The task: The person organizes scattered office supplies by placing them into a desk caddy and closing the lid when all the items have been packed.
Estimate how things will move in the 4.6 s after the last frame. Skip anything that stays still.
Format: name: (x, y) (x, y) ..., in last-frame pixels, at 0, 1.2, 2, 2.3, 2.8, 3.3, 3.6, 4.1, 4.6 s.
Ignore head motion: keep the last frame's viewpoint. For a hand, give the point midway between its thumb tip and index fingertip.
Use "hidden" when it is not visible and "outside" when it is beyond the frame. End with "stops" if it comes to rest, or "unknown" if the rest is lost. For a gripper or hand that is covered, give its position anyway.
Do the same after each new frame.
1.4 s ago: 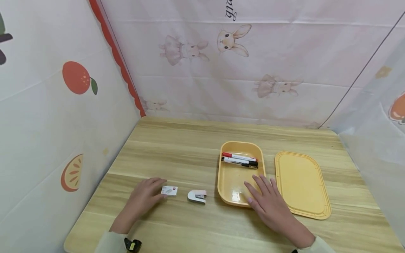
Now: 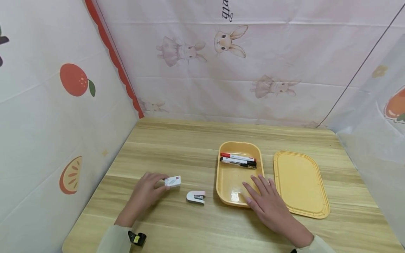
small white staple box: (173, 181) (212, 162) (231, 162) (232, 166) (230, 171) stops
left hand: (167, 182) (206, 163) (225, 163) (226, 167) (223, 171) (222, 169) (222, 169) (222, 171) (229, 172)

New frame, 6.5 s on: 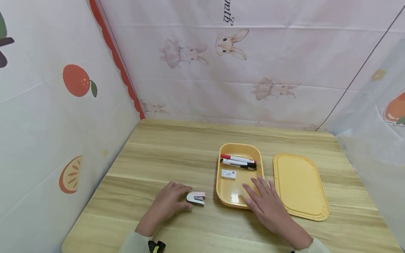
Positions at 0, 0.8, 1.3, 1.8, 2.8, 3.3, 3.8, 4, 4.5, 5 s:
pink and white mini stapler: (196, 198) (196, 198) (195, 195) (200, 183) (224, 167) (235, 167) (242, 168) (244, 171) (248, 174) (248, 174)
left hand: (190, 197) (191, 198) (190, 196) (194, 183) (218, 167) (229, 166) (236, 169) (237, 172) (241, 176) (241, 176)

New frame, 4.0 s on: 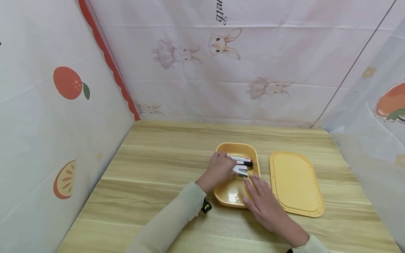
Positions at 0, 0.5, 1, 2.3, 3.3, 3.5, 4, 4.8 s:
left hand: (234, 171) (237, 176) (238, 176) (252, 173) (278, 190) (281, 194) (279, 197) (279, 198)
right hand: (241, 188) (241, 188) (240, 188) (259, 172) (286, 153) (289, 152) (294, 153) (296, 151)

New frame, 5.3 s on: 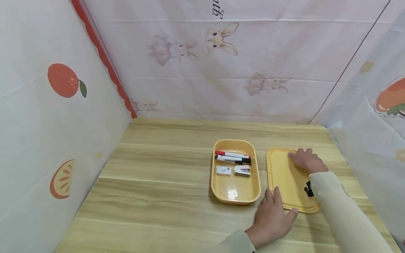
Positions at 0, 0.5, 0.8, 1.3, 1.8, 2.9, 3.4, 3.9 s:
yellow plastic lid: (292, 179) (292, 179) (293, 180) (295, 174) (294, 169) (264, 167) (251, 170) (243, 170)
left hand: (283, 196) (281, 194) (278, 191) (279, 186) (276, 178) (236, 175) (225, 182) (217, 185)
right hand: (292, 151) (294, 152) (296, 152) (299, 146) (300, 141) (273, 139) (262, 142) (252, 142)

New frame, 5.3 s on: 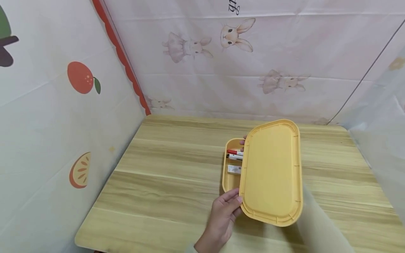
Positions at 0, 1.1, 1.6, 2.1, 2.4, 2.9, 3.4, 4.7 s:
yellow plastic lid: (271, 173) (255, 184) (249, 168) (248, 166) (248, 169) (247, 165) (247, 168) (247, 171)
left hand: (239, 194) (249, 203) (217, 188) (220, 193) (221, 194) (222, 189) stops

